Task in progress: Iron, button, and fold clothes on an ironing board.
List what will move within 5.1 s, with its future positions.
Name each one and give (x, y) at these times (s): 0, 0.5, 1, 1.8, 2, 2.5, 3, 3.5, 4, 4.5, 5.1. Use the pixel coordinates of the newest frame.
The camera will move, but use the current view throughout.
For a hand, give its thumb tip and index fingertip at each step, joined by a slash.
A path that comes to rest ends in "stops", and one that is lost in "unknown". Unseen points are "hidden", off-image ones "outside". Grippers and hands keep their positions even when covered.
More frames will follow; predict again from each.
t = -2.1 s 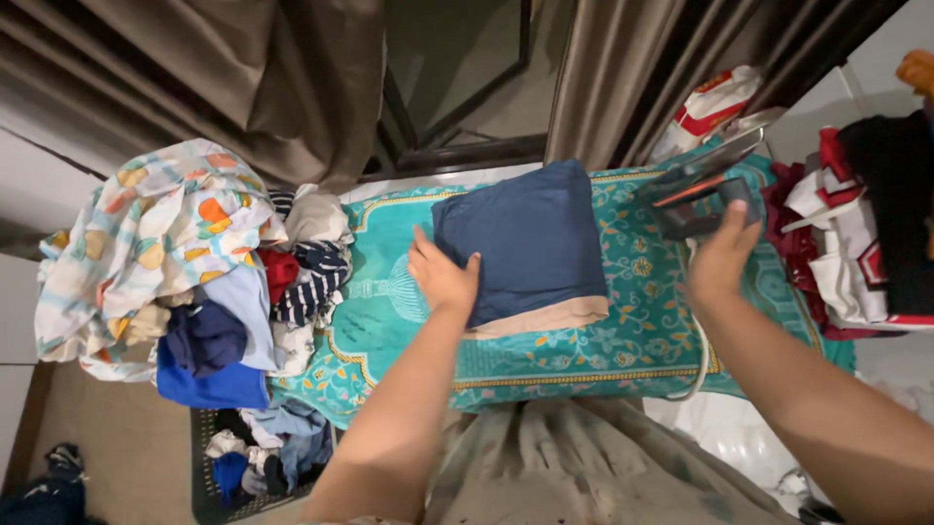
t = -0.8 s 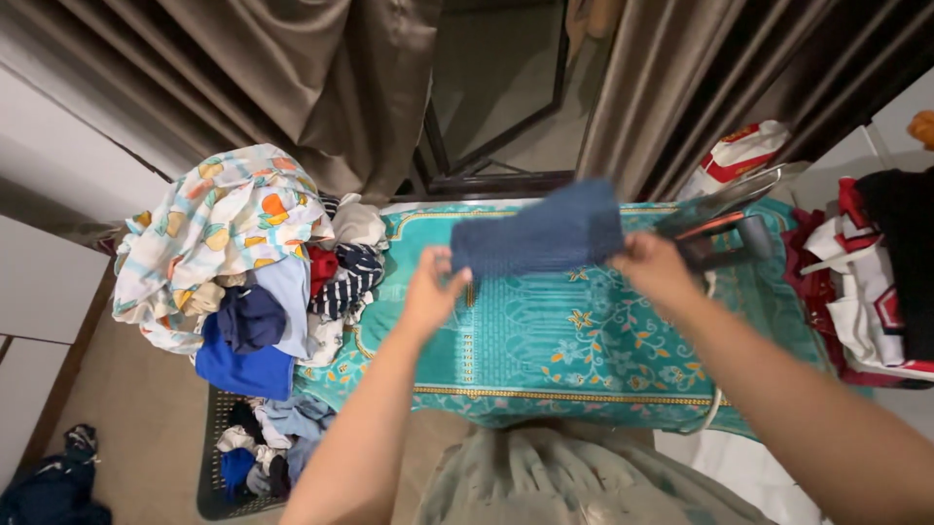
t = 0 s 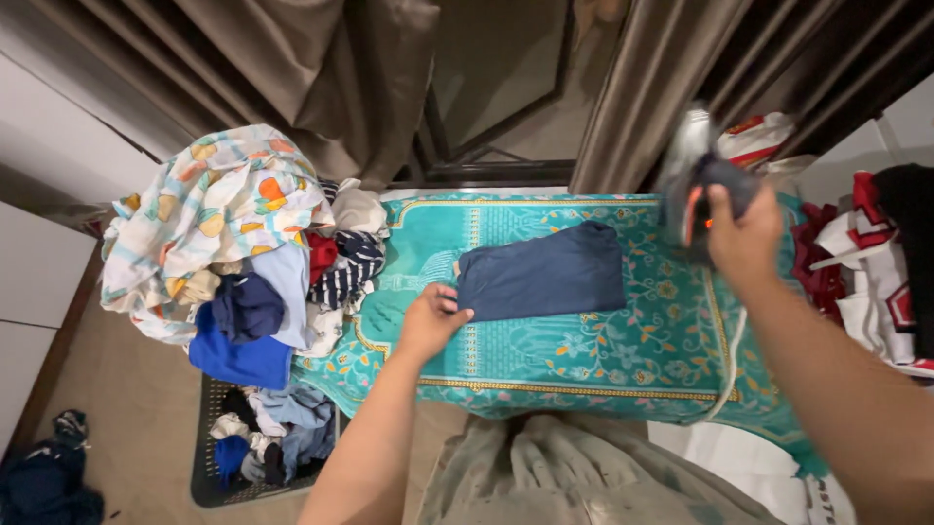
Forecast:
navy blue garment: (543, 276) (534, 273) (534, 273) (534, 273) (534, 273) (534, 273) (534, 273) (534, 273) (569, 274) (567, 262) (741, 283)
clothes iron: (700, 190) (537, 275) (504, 282) (513, 272) (498, 261) (563, 247) (685, 223) (738, 225) (725, 223) stops
left hand: (471, 314)/(452, 296) (456, 316)/(443, 299) (417, 293)/(424, 296) (457, 315)/(447, 317) (454, 316)/(446, 319) (449, 316)/(439, 317) (527, 303)/(520, 255) (546, 268)/(536, 224) (551, 291)/(545, 262) (579, 266)/(585, 210) (717, 296)/(727, 181)
right hand: (726, 186)/(743, 183) (523, 279)/(558, 262) (491, 295)/(520, 273) (502, 277)/(535, 257) (484, 271)/(517, 254) (538, 241)/(576, 228) (683, 189)/(716, 207) (808, 244)/(771, 236) (610, 288)/(637, 279) (566, 267)/(575, 243) (768, 261)/(734, 211)

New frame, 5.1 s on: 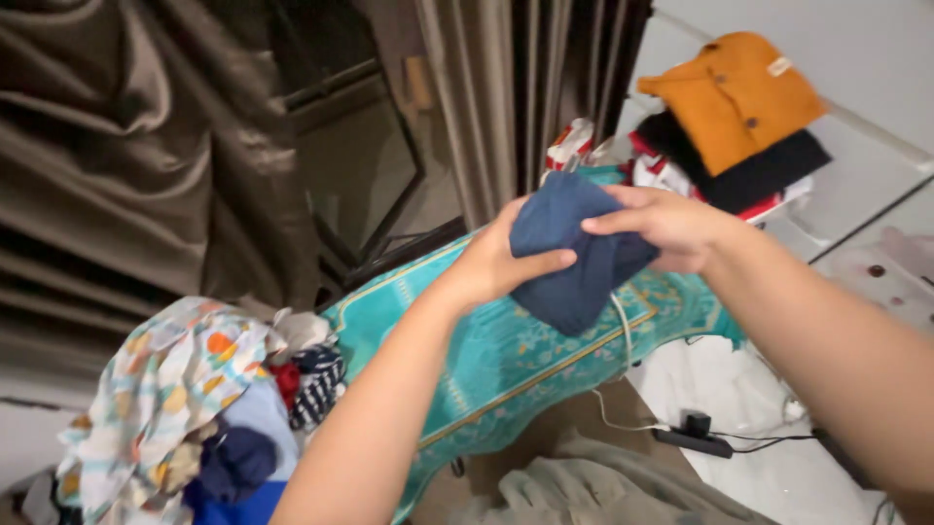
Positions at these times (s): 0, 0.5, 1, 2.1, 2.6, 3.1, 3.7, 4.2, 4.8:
navy blue garment: (574, 251) (745, 84) (739, 126) (745, 135) (712, 126) (856, 140) outside outside outside
orange buttoned shirt: (734, 99) (734, 99) (734, 99) (770, 123) (771, 138) outside outside outside outside
left hand: (569, 267)/(537, 189) (766, 44)/(713, 19) (832, 175)/(854, 83) (799, 155)/(754, 94) (689, 89)/(684, 66) (849, 35)/(831, 87) outside outside outside
right hand: (587, 227)/(556, 205) (817, 47)/(796, 40) (796, 112)/(786, 123) (828, 79)/(751, 125) (752, 122)/(729, 137) (924, 122)/(877, 126) outside outside outside

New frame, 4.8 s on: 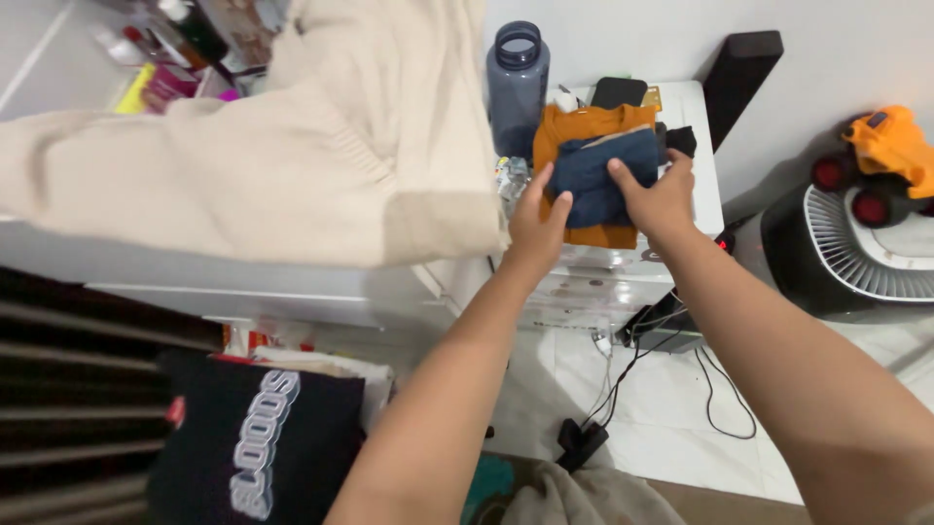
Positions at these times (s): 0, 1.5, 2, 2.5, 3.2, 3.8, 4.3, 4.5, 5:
clothes iron: outside outside outside outside outside (188, 503) (198, 481) (190, 487) outside
right hand: (611, 168)/(669, 153) outside unknown

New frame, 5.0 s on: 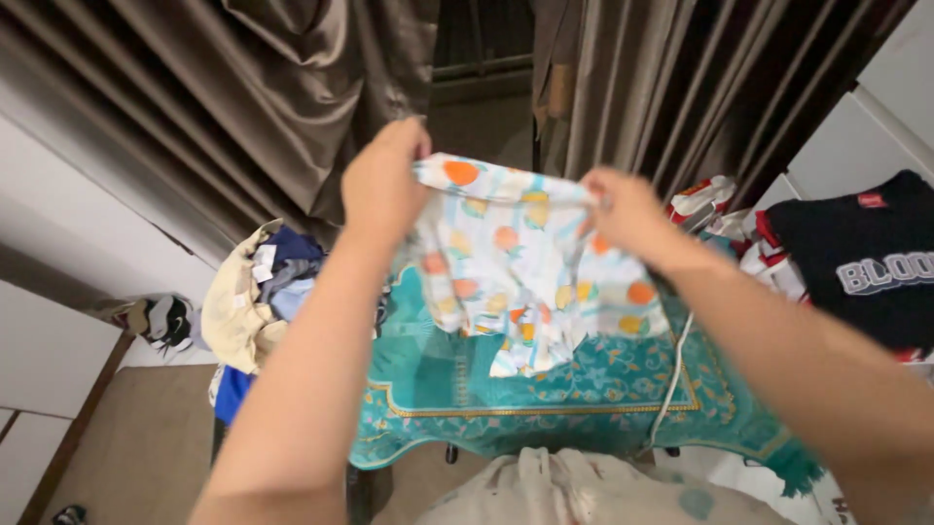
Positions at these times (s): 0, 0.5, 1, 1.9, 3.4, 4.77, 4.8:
white fruit-print shirt: (528, 262) (537, 250) (524, 339) (519, 320) (539, 266) (456, 260) (460, 253)
left hand: (426, 162)/(420, 153) (436, 322)/(451, 293) (446, 301)/(433, 283) (427, 269)/(442, 259) (515, 302)/(528, 271) (431, 195)/(425, 173) (421, 200)/(417, 176)
right hand: (580, 211)/(575, 198) (612, 285)/(591, 258) (555, 311)/(569, 306) (464, 250)/(456, 246) (548, 158)/(539, 114) (486, 178)/(483, 163) (498, 164)/(493, 152)

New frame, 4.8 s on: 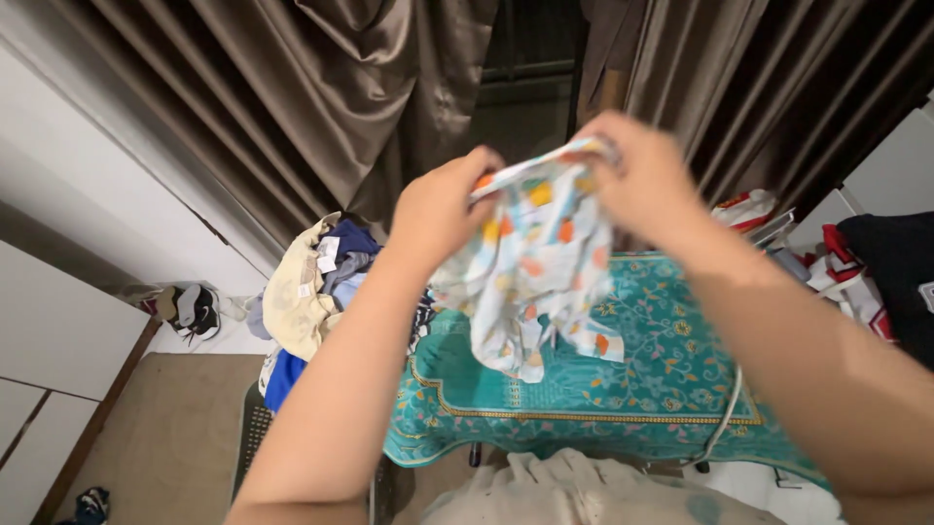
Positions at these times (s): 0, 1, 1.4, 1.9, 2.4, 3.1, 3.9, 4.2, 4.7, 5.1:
white fruit-print shirt: (533, 255) (553, 319) (550, 291) (552, 296) (529, 259) (502, 241) (571, 240) (549, 212) (571, 324) (559, 350)
left hand: (497, 200)/(495, 175) (581, 226)/(609, 211) (538, 179)/(548, 168) (593, 208)/(612, 191) (471, 150)/(470, 157) (470, 58)/(473, 46) (470, 195)/(471, 183) (430, 187)/(464, 158) (477, 231)/(470, 208) (498, 326)/(469, 301)
right hand: (578, 166)/(573, 154) (523, 248)/(514, 247) (544, 220)/(525, 228) (547, 195)/(525, 188) (549, 187)/(531, 171) (504, 266)/(521, 229) (642, 115)/(642, 88) (676, 159)/(683, 150) (614, 219)/(614, 219) (576, 313)/(585, 284)

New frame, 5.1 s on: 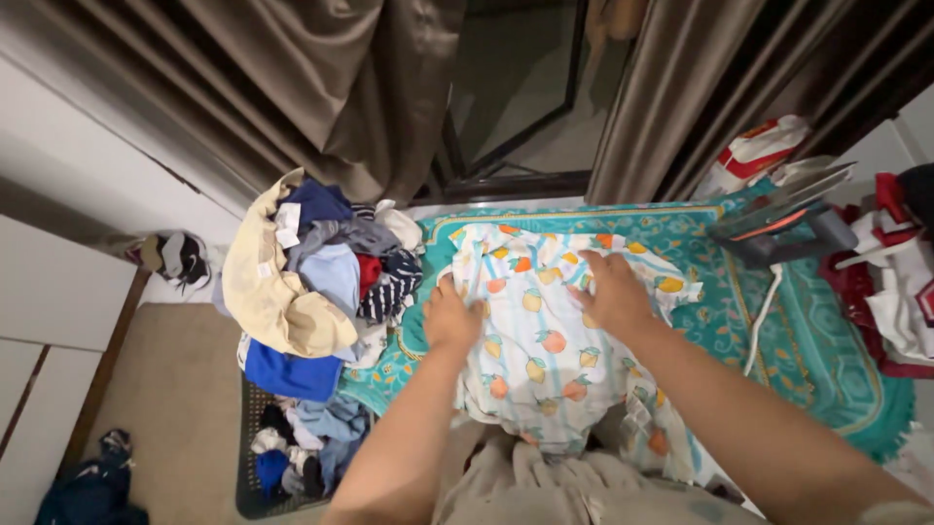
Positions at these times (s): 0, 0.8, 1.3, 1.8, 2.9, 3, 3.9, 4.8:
white fruit-print shirt: (552, 332) (542, 321) (539, 305) (547, 312) (561, 343) (545, 335) (560, 347) (553, 353)
left hand: (483, 306)/(450, 278) (441, 230)/(448, 223) (424, 200)/(418, 198) (511, 215)/(507, 207) (540, 195)/(514, 161) (525, 174)/(493, 137) (558, 215)/(562, 185) (562, 243)/(548, 218)
right hand: (571, 291)/(582, 256) (619, 213)/(608, 215) (592, 207)/(611, 192) (562, 203)/(556, 204) (610, 211)/(605, 187) (605, 203)/(612, 178) (613, 245)/(611, 223) (592, 256)/(618, 234)

